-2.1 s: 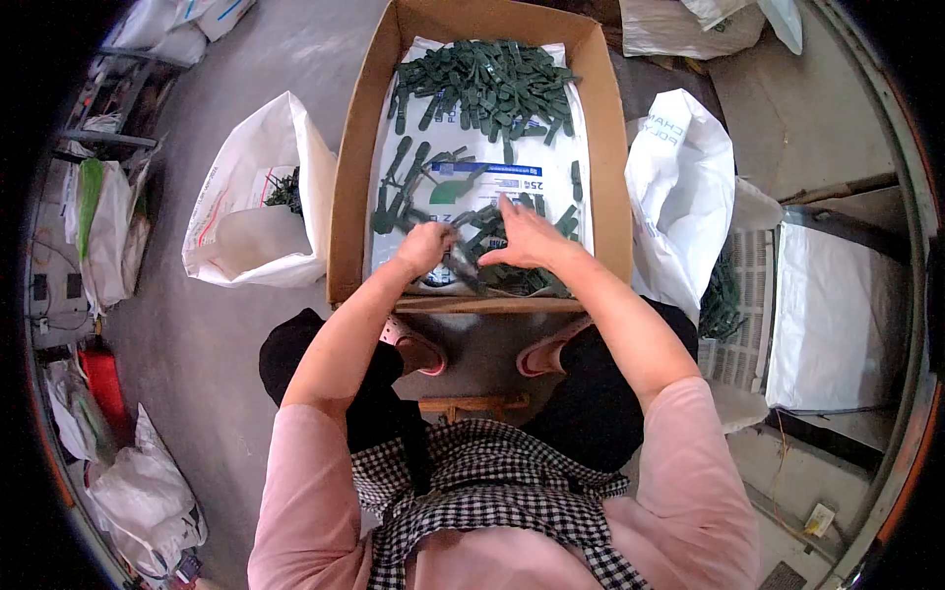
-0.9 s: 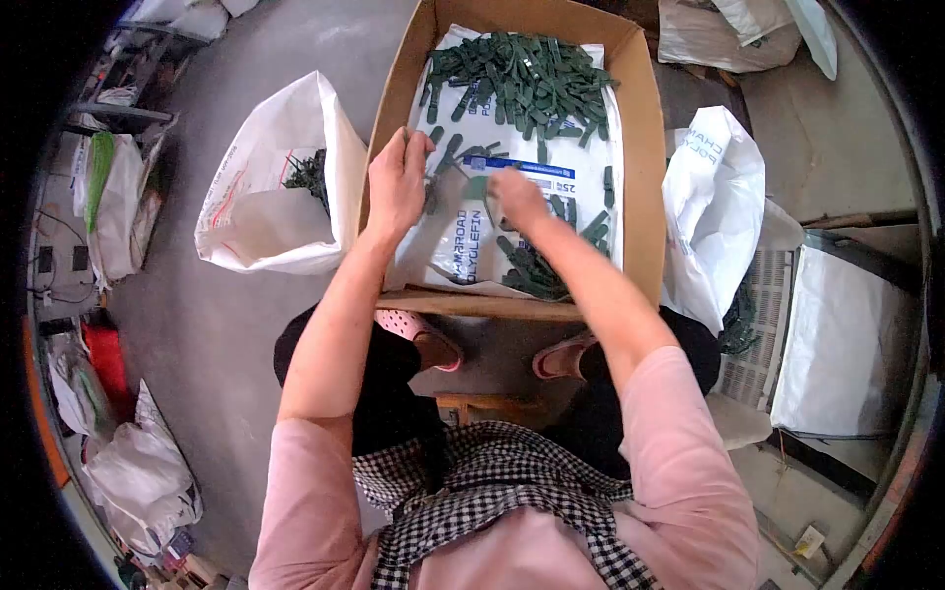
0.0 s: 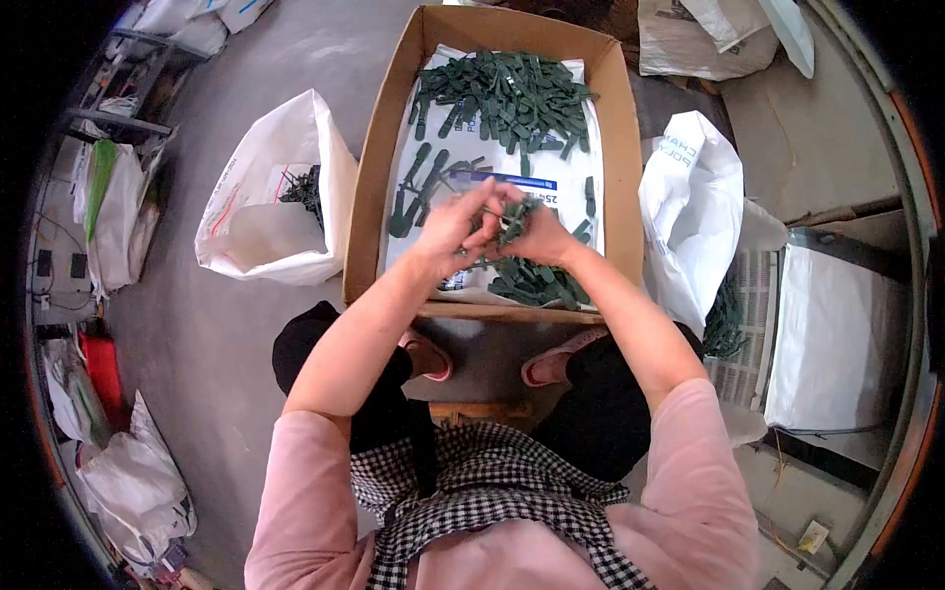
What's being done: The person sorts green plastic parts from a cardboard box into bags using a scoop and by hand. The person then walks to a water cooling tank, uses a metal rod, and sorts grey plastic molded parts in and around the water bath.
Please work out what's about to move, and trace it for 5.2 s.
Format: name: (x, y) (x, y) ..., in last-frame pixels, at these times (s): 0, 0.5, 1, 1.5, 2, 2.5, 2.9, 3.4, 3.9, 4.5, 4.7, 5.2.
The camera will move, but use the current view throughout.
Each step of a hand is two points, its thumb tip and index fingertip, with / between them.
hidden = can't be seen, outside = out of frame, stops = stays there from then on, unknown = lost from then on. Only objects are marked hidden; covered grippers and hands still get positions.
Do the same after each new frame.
green plastic sprue with attached strips: (416, 190) (416, 190) (416, 190) (416, 190) (416, 190) (416, 174) (474, 207) (513, 214) (467, 198) hidden hidden hidden
left hand: (488, 176)/(494, 210) (310, 160)/(290, 148) (410, 192)/(406, 166) (466, 179)/(471, 190) (456, 185)/(454, 195) (412, 175)/(416, 183) (480, 166)/(476, 178) (501, 173)/(498, 182) (460, 181)/(455, 199) (294, 184)/(276, 160) (392, 171)/(386, 152) (517, 193)/(507, 193)
right hand: (490, 257)/(483, 194) (488, 236)/(484, 200) (464, 167)/(469, 168) (484, 247)/(501, 162) (476, 238)/(476, 207) (502, 265)/(499, 230) (491, 219)/(490, 144) (528, 219)/(490, 188) (488, 211)/(486, 203) (520, 262)/(529, 227) (529, 223)/(526, 220) (519, 227)/(545, 157)

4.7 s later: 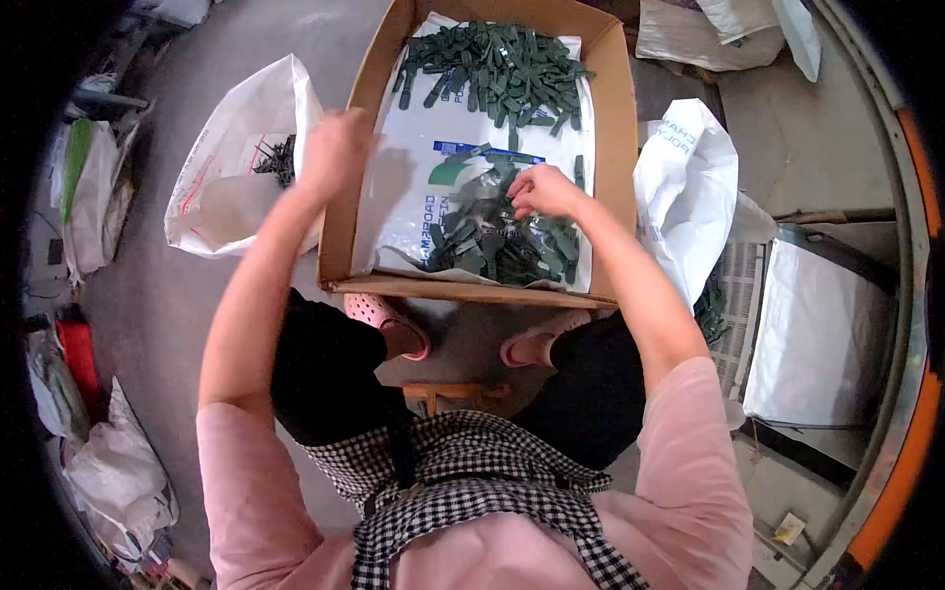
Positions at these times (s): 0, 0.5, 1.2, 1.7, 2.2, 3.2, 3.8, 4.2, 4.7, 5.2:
translucent white plastic scoop: (239, 208) (239, 208) (239, 208) (239, 208) (239, 208) (247, 210) (178, 116) (401, 203) (416, 205) (408, 181)
left hand: (374, 141)/(369, 119) (510, 169)/(499, 168) (441, 151)/(450, 165) (463, 174)/(458, 172) (373, 127)/(386, 128) (203, 212)/(201, 200) (76, 175)/(88, 126) (342, 184)/(346, 176) (342, 191)/(350, 179) (346, 158)/(349, 150)
right hand: (518, 201)/(515, 197) (512, 205)/(546, 132) (518, 236)/(530, 193) (496, 178)/(491, 170) (504, 249)/(503, 211) (491, 266)/(448, 249) (539, 241)/(540, 200) (518, 288)/(505, 279) (528, 279)/(507, 272) (423, 267)/(410, 261)

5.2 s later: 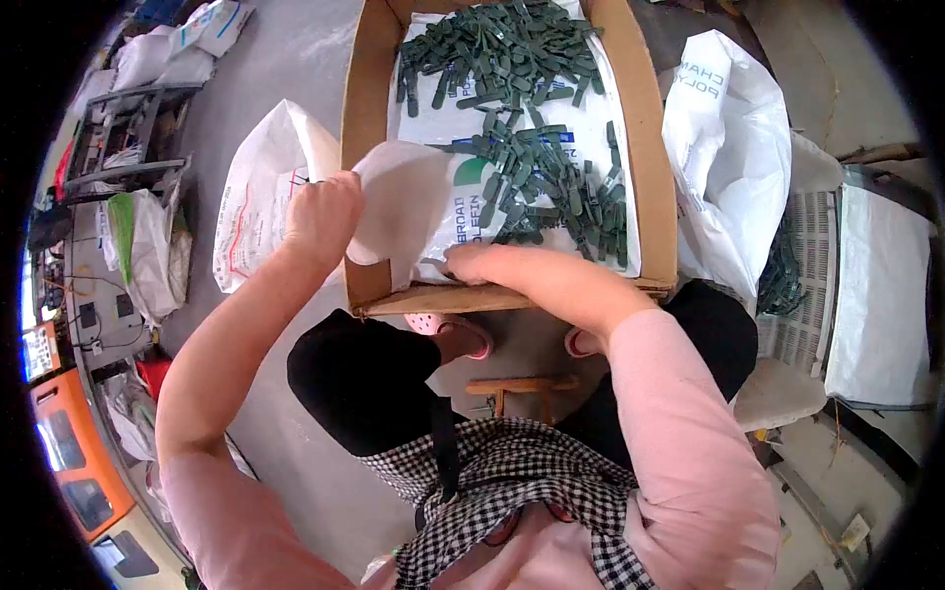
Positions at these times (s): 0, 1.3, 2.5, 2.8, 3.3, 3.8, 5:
translucent white plastic scoop: (399, 204) (536, 216) (573, 78) (432, 236) (499, 85) (506, 101) (669, 62)
large pile of green plastic strips: (499, 52) (499, 52) (499, 52) (499, 52) (500, 49) (509, 56) (527, 47)
left hand: (335, 197)/(335, 189) (482, 240)/(482, 212) (471, 135)/(444, 95) (406, 295)/(389, 291) (490, 131)/(475, 130) (502, 134)/(492, 134) (584, 76)/(562, 72)
right hand: (460, 273)/(447, 268) (542, 214)/(564, 195) (790, 227)/(802, 224) (672, 172)/(676, 138) (582, 246)/(567, 224) (587, 233)/(570, 198) (786, 217)/(807, 193)

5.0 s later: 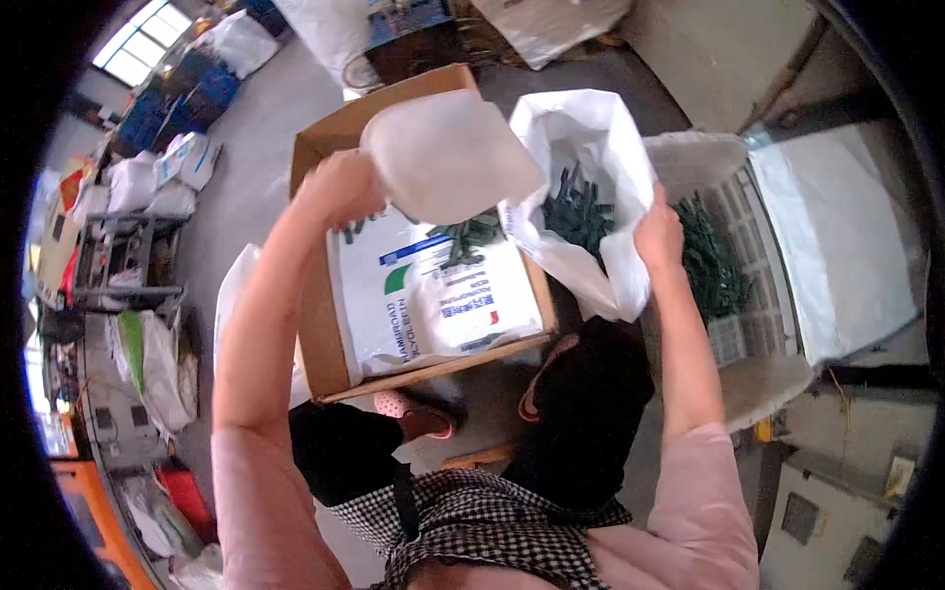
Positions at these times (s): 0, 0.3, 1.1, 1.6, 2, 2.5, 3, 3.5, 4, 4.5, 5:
translucent white plastic scoop: (446, 156) (376, 291) (356, 195) (363, 194) (414, 173) (368, 188) (447, 245) (434, 166) (397, 202) (457, 172) (370, 287)
large pile of green plastic strips: (410, 163) (412, 162) (412, 162) (412, 162) (412, 162) (412, 162) (435, 167) (427, 144) (400, 170) (492, 169) hidden
left hand: (379, 204)/(370, 205) (379, 331)/(373, 339) (364, 227)/(363, 232) (368, 244)/(360, 248) (358, 239)/(352, 223) (325, 255)/(317, 258) (457, 291)/(445, 299) (450, 203)/(446, 212) (399, 255)/(389, 261) (388, 236)/(382, 230) (354, 344)/(343, 346)
right hand: (648, 219)/(663, 185) (505, 265)/(505, 223) (448, 370)/(431, 349) (448, 374)/(433, 350) (442, 381)/(430, 359) (442, 376)/(432, 359) (445, 385)/(450, 383) (445, 384)/(434, 365) (437, 378)/(437, 372) stops

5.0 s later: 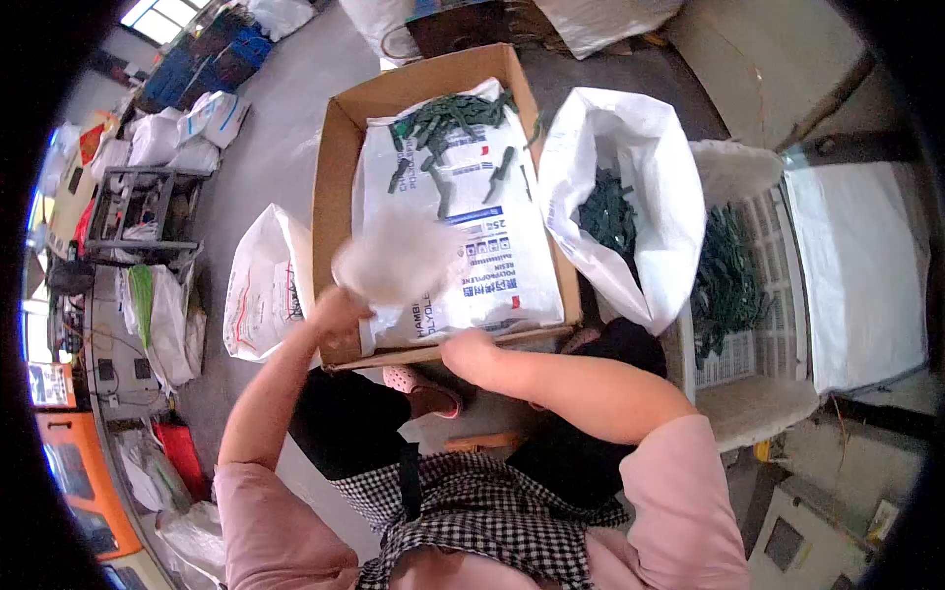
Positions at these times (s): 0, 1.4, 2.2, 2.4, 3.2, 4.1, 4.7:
translucent white plastic scoop: (396, 258) (433, 140) (570, 119) (457, 96) (385, 236) (385, 233) (393, 231)
left hand: (373, 316)/(362, 316) (445, 187)/(435, 194) (495, 140)/(492, 131) (379, 166)/(369, 154) (364, 284)/(352, 286) (361, 283)/(348, 281) (368, 279)/(355, 280)
right hand: (460, 358)/(460, 353) (457, 363)/(451, 351) (457, 361)/(460, 356) (457, 355)/(455, 351) (496, 108)/(488, 99) (410, 139)/(396, 130) (444, 131)/(443, 122)

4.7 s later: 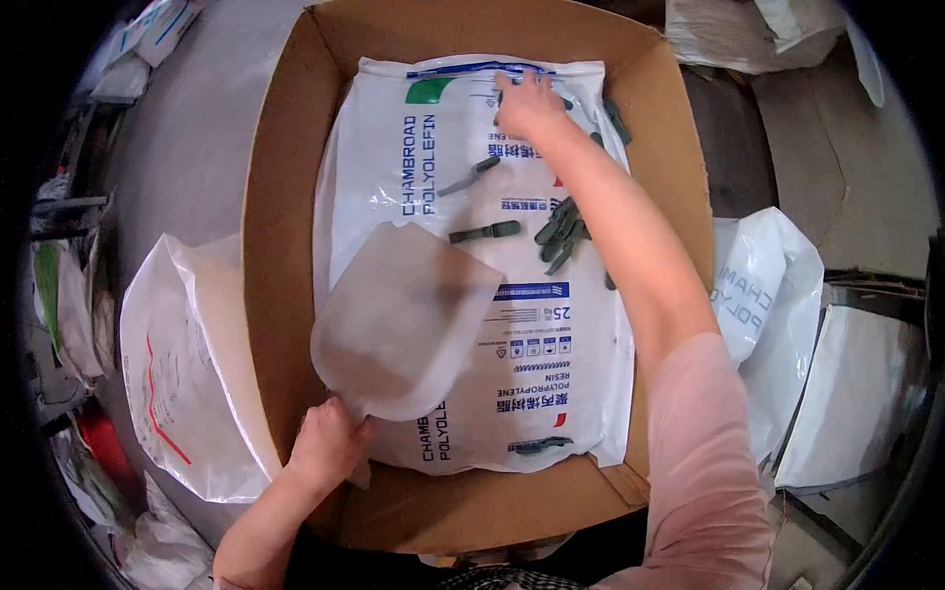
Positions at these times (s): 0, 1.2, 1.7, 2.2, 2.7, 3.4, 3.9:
translucent white plastic scoop: (403, 320) (427, 327) (465, 312) (509, 318) (763, 461) (843, 441) (569, 444)
white plastic sack with blue lettering: (765, 317) (765, 317) (765, 317) (765, 317) (756, 389) (747, 354) (751, 342)
left hand: (370, 424)/(343, 417) (380, 420)/(357, 404) (401, 379)/(381, 357) (444, 391)/(428, 369) (610, 586)/(593, 562) outside (489, 584)/(467, 573)
right hand: (510, 126)/(506, 107) (481, 248)/(491, 211) (503, 266)/(528, 232) (495, 308)/(515, 271) (861, 412)/(875, 386) (820, 380)/(844, 357) (816, 218)/(814, 205)

